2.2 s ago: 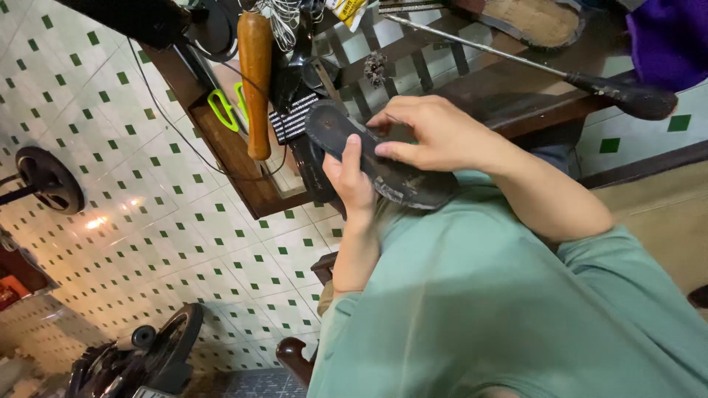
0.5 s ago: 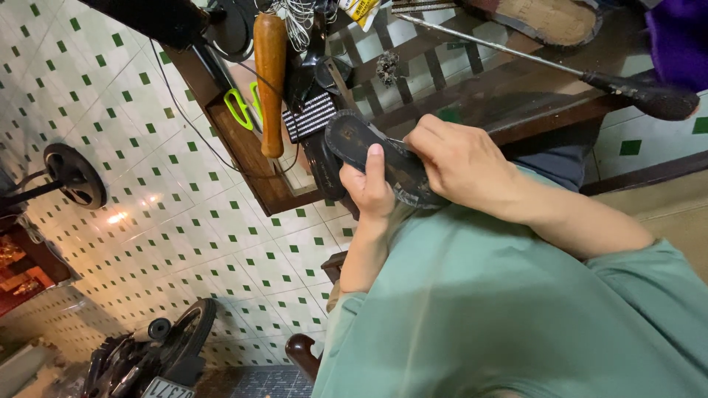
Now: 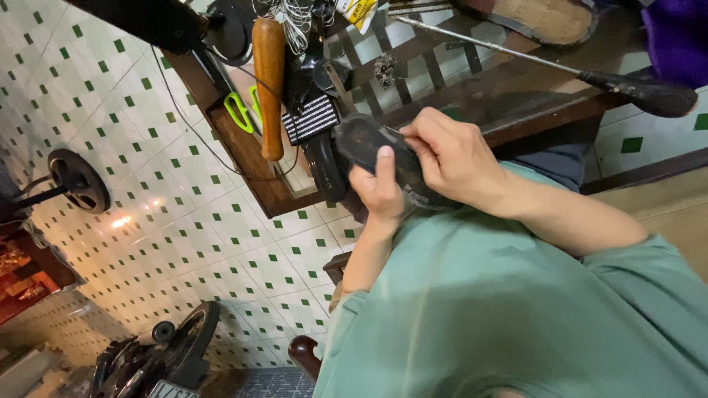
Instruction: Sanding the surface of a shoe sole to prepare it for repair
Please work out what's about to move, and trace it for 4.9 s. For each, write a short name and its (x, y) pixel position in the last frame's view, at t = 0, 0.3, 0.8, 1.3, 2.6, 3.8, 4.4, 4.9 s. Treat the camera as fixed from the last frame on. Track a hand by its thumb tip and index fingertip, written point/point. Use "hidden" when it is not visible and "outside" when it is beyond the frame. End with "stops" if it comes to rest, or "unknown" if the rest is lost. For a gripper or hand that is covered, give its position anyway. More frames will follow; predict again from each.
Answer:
left hand: (385, 148)/(396, 151) (370, 144)/(374, 139) (371, 145)/(376, 145) (377, 149)/(387, 157) (372, 141)/(373, 136) (374, 141)/(375, 138) (376, 141)/(380, 141) (388, 138)/(395, 145)
right hand: (409, 136)/(410, 142) (409, 151)/(409, 157) (409, 155)/(409, 162) (405, 149)/(409, 161) (410, 148)/(412, 157) (405, 145)/(407, 153) (402, 139)/(406, 149) (407, 126)/(406, 127)

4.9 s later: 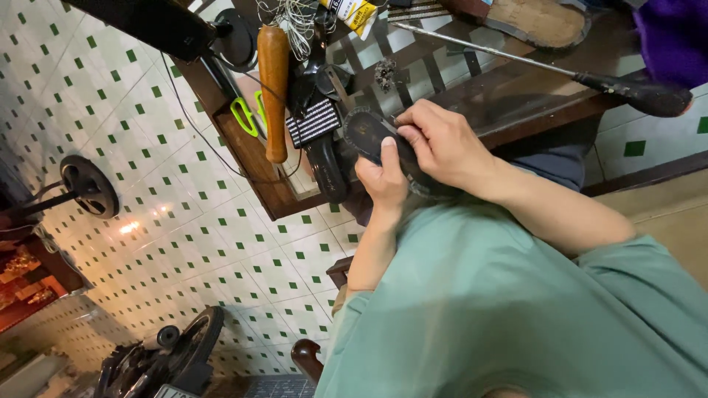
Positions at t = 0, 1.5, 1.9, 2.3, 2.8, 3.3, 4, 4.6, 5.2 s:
black shoe sole: (405, 158) (401, 159) (403, 159) (403, 157) (402, 156) (404, 159) (410, 154) (408, 151) (392, 147)
small metal awl with wooden handle: (395, 122) (390, 122) (389, 123) (389, 122) (390, 120) (395, 112) (402, 101) (395, 100) (385, 86)
left hand: (384, 138)/(392, 146) (379, 136)/(385, 140) (378, 136)/(385, 138) (380, 133)/(386, 134) (383, 134)/(387, 134) (378, 130)/(385, 131) (387, 126)/(396, 137) (383, 126)/(392, 134) (366, 124)/(371, 128)
right hand: (401, 125)/(401, 126) (395, 124)/(402, 128) (394, 127)/(401, 129) (394, 126)/(409, 128) (397, 129)/(408, 129) (385, 122)/(404, 129) (388, 105)/(412, 122) (386, 106)/(400, 119) (392, 91)/(395, 94)

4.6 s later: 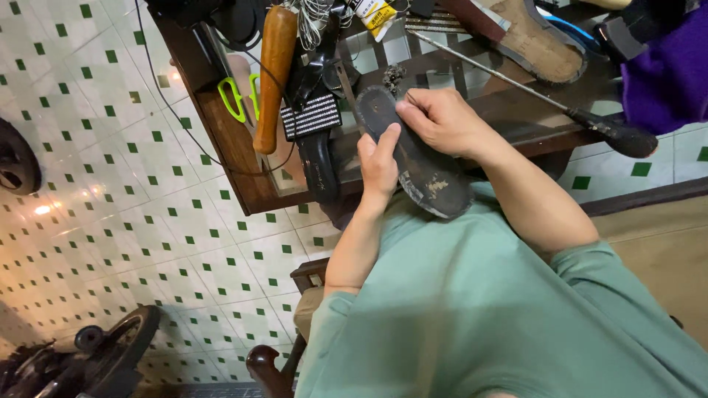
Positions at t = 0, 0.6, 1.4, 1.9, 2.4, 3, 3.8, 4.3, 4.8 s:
black shoe sole: (412, 155) (397, 149) (399, 149) (401, 148) (399, 146) (400, 144) (393, 148) stops
small metal awl with wooden handle: (412, 101) (406, 85) (409, 82) (411, 78) (413, 74) (423, 96) (410, 138) stops
left hand: (391, 126)/(398, 136) (375, 121)/(378, 126) (379, 122)/(381, 136) (381, 122)/(388, 129) (378, 121)/(380, 137) (393, 112)/(387, 117) (367, 114)/(375, 121) (367, 125)/(370, 121) (363, 125)/(367, 121)
right hand: (402, 105)/(413, 121) (413, 91)/(415, 95) (422, 75)/(413, 82) (411, 82)/(430, 103) (430, 84)/(415, 70) (432, 102)/(414, 90) (417, 150)/(415, 150) (415, 144)/(414, 151) (419, 149)/(418, 155)

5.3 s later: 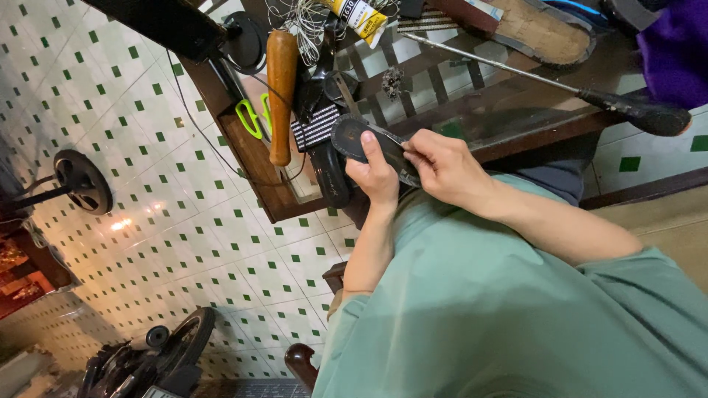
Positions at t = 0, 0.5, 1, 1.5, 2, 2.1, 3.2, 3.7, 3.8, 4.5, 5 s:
black shoe sole: (393, 154) (399, 159) (395, 155) (399, 157) (400, 156) (400, 156) (406, 159) (404, 158) (409, 158) (407, 153) (400, 159)
small metal awl with wooden handle: (400, 145) (405, 141) (404, 147) (407, 140) (405, 144) (405, 144) (410, 134) (408, 145) (410, 133) (411, 130) (422, 116)
left hand: (367, 135)/(372, 133) (375, 135)/(383, 136) (370, 135)/(377, 133) (375, 139)/(380, 134) (374, 137)/(378, 135) (374, 137)/(378, 135) (380, 141)/(384, 139) (378, 138)/(382, 137) (384, 143)/(389, 142) (379, 131)/(383, 132) (369, 124)/(376, 132)
right hand: (409, 153)/(412, 160) (409, 146)/(411, 154) (416, 152)/(421, 167) (415, 148)/(417, 157) (415, 149)/(418, 162) (413, 151)/(417, 161) (417, 140)/(419, 149) (416, 148)/(421, 163) (417, 141)/(420, 150) (420, 138)/(423, 146) (430, 122)/(411, 105)

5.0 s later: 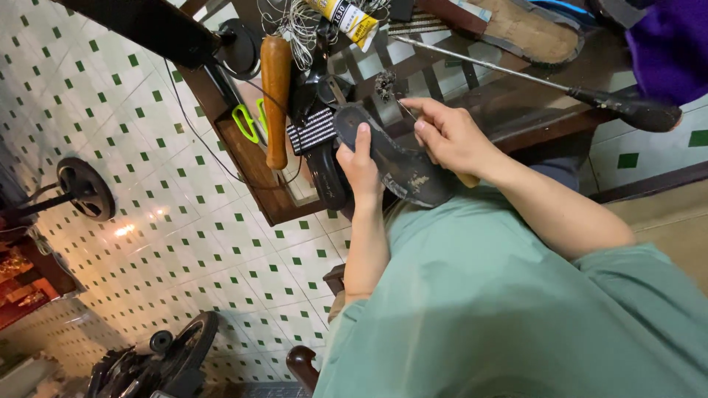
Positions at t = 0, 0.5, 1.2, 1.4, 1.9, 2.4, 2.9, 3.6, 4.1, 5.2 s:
black shoe sole: (393, 159) (390, 156) (386, 161) (387, 160) (389, 158) (392, 157) (395, 155) (401, 152) stops
small metal awl with wooden handle: (413, 116) (406, 132) (394, 149) (394, 147) (395, 145) (396, 143) (396, 140) (397, 127) (403, 137) (403, 121)
left hand: (362, 126)/(368, 134) (362, 130)/(369, 136) (362, 138)/(369, 136) (362, 140)/(367, 137) (364, 140)/(368, 135) (368, 136)/(375, 136) (370, 133)/(374, 132) (379, 130)/(384, 134) (375, 123)/(380, 128) (376, 127)/(382, 129)
right hand: (421, 122)/(401, 106) (417, 142)/(405, 131) (403, 156)/(401, 160) (403, 155)/(403, 159) (402, 151)/(404, 157) (402, 151)/(403, 154) (403, 146)/(404, 151) (405, 134)/(404, 135) (411, 143)/(411, 149) (409, 131)/(408, 132)

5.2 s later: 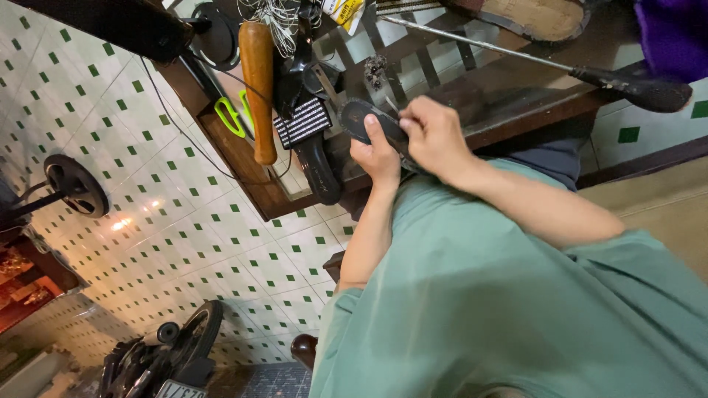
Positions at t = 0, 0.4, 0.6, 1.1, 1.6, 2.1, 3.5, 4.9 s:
small metal awl with wooden handle: (396, 109) (396, 125) (396, 124) (396, 124) (397, 125) (397, 118) (397, 120) (394, 114)
right hand: (403, 120)/(403, 121) (405, 133)/(403, 138) (402, 130)/(404, 135) (404, 131)/(403, 136) (405, 129)/(408, 137) (406, 127)/(406, 127) (405, 128)/(404, 129) (399, 118)/(401, 122)

